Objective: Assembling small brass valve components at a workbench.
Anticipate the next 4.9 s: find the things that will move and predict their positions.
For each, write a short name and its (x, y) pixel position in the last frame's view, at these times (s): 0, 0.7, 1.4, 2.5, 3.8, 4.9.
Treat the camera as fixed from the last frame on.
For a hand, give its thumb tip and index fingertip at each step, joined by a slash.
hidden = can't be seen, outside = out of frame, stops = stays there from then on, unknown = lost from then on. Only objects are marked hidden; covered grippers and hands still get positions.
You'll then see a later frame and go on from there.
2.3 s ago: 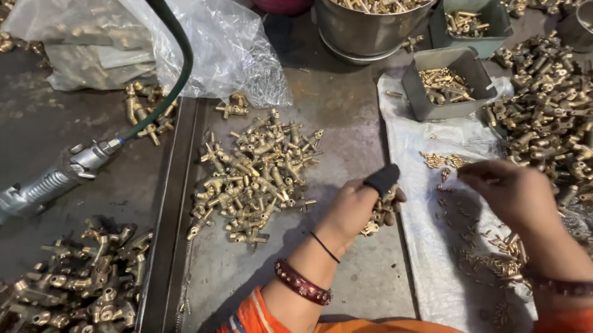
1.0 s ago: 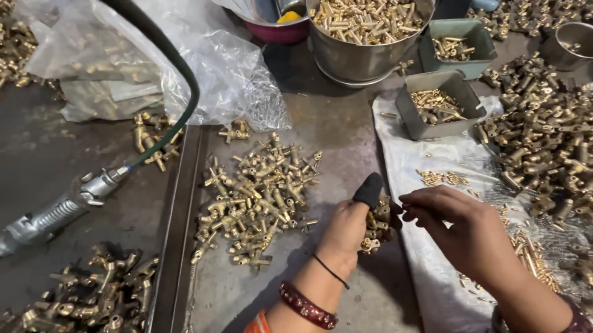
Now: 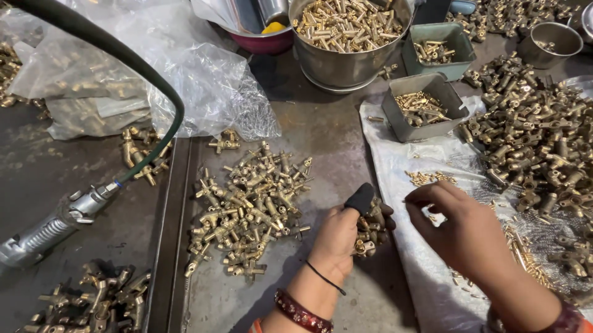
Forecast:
bunch of brass valve bodies: (371, 231) (377, 243) (379, 240) (386, 242) (378, 255) (372, 239)
left hand: (365, 192)/(384, 211) (382, 216)/(401, 221) (387, 218)/(395, 219) (395, 227)/(406, 222) (388, 229)/(398, 234) (364, 206)/(381, 207)
right hand: (406, 210)/(411, 201) (417, 204)/(415, 206) (515, 168)/(508, 159) (471, 225)/(473, 210) (408, 236)/(401, 215) (398, 230)/(394, 217)

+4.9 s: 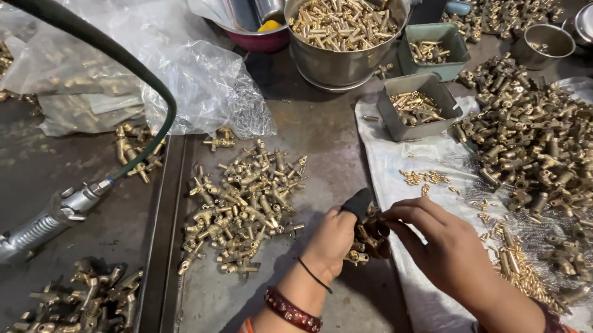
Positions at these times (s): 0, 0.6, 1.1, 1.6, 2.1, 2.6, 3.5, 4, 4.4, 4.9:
bunch of brass valve bodies: (368, 239) (368, 242) (365, 246) (358, 245) hidden hidden hidden hidden hidden hidden
handful of brass tubes: hidden hidden hidden hidden hidden hidden (343, 41) (341, 31) (343, 28) (343, 8)
left hand: (360, 206)/(377, 206) (359, 215)/(371, 215) (374, 209)/(387, 215) (362, 226)/(375, 225) (259, 206)/(244, 187) (312, 109)/(316, 77) (337, 70)/(320, 36) (334, 58)/(322, 21) (339, 54)/(330, 28) (337, 28)/(337, 7)
right hand: (394, 230)/(390, 217) (388, 235)/(388, 223) (390, 238)/(390, 228) (390, 250)/(388, 242) (383, 250)/(384, 240) (383, 136)/(380, 110) (347, 79)/(338, 27) (345, 64)/(340, 14) (348, 57)/(335, 23) (348, 22)/(339, 7)

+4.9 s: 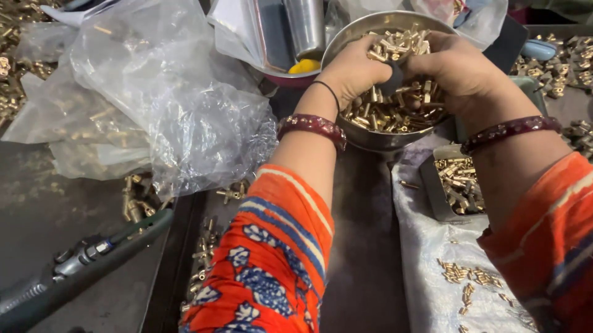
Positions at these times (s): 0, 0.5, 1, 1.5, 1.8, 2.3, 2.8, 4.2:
handful of brass tubes: (400, 48) (507, 81) (492, 248) (476, 279) stops
brass valve body: hidden hidden hidden hidden hidden hidden (344, 306) outside
left hand: (388, 71)/(392, 40) (494, 120)/(482, 62) (493, 281)/(475, 223) (412, 313)/(424, 289) outside/(390, 324) (325, 316)/(327, 288) (359, 329)/(363, 301) outside
right hand: (406, 69)/(396, 44) (527, 114)/(504, 76) (503, 261)/(498, 231) (568, 300)/(566, 278) (561, 315)/(565, 299) outside/(340, 322) outside outside

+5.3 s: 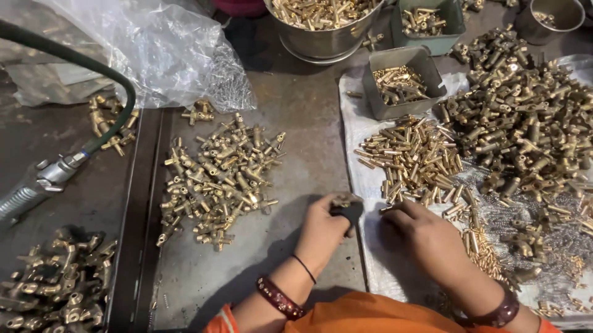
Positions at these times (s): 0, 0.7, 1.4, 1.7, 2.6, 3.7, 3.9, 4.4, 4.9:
brass valve body: (345, 202) (363, 224) (359, 215) (360, 217) (370, 220) (352, 220) (340, 219) (345, 220) (349, 229)
left hand: (355, 209)/(358, 202) (374, 237)/(379, 225) (361, 231)/(378, 216) (360, 234)/(372, 219) (375, 235)/(375, 231) (355, 209)/(366, 221) (344, 197)/(356, 215) (343, 195)/(356, 223) (344, 207)/(359, 219)
right hand: (400, 231)/(388, 215) (375, 231)/(372, 223) (452, 188)/(453, 176) (393, 211)/(383, 203) (387, 211)/(381, 205) (418, 192)/(416, 182) (395, 224)/(388, 210) (384, 216)/(382, 202) (364, 234)/(360, 223)

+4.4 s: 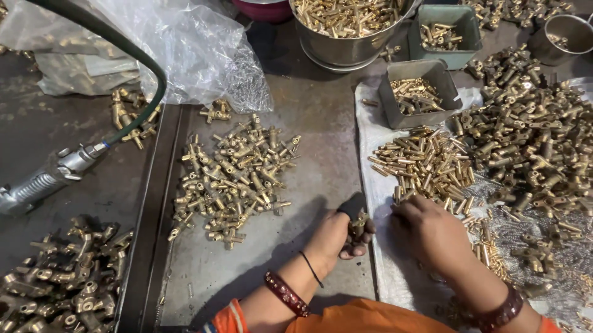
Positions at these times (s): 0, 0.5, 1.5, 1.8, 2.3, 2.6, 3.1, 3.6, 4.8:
brass valve body: (358, 225) (361, 234) (346, 242) (349, 243) (354, 245) hidden hidden hidden hidden
brass valve body: hidden hidden hidden hidden hidden (355, 215) (373, 253) (367, 240) (372, 236)
left hand: (356, 200)/(368, 229) (357, 212)/(372, 225) (349, 218)/(363, 228) (356, 228)/(369, 224) (380, 244)/(370, 211) (354, 233)/(353, 217) (389, 262)/(388, 246) (373, 251)/(385, 240) (373, 250)/(380, 240)
right hand: (396, 223)/(394, 209) (378, 239)/(375, 229) (478, 166)/(480, 148) (477, 149)/(489, 147) (403, 213)/(405, 199) (417, 256)/(425, 240) (388, 252)/(389, 241) (402, 199)/(402, 180) (390, 226)/(385, 225)

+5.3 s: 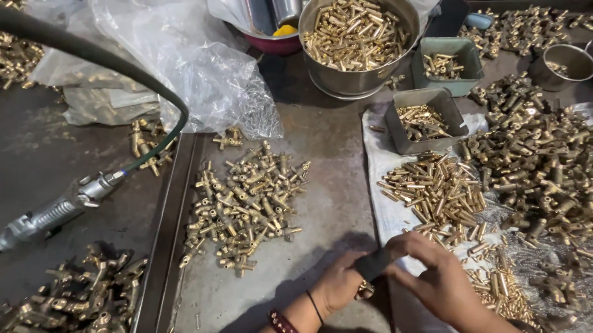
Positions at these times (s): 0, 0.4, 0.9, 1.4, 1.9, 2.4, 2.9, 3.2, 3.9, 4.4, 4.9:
brass valve body: (367, 287) (354, 264) (360, 267) (356, 265) (365, 266) (370, 264) (362, 266) (361, 267) (361, 266) (362, 271) (358, 271)
left hand: (379, 272)/(388, 276) (359, 231)/(372, 258) (363, 235)/(374, 264) (355, 229)/(365, 251) (363, 238)/(364, 260) (360, 253)/(366, 258) (357, 241)/(366, 255) (357, 241)/(367, 253) (360, 235)/(368, 254) (366, 239)/(379, 250) (365, 242)/(375, 262)
right hand: (387, 271)/(392, 257) (466, 251)/(459, 236) (410, 229)/(409, 218) (375, 264)/(370, 249) (373, 264)/(380, 256) (374, 268)/(382, 260) (376, 267)/(372, 250) (374, 260)/(377, 249) (373, 263)/(378, 253) (377, 266)/(380, 257) (522, 253)/(531, 246)

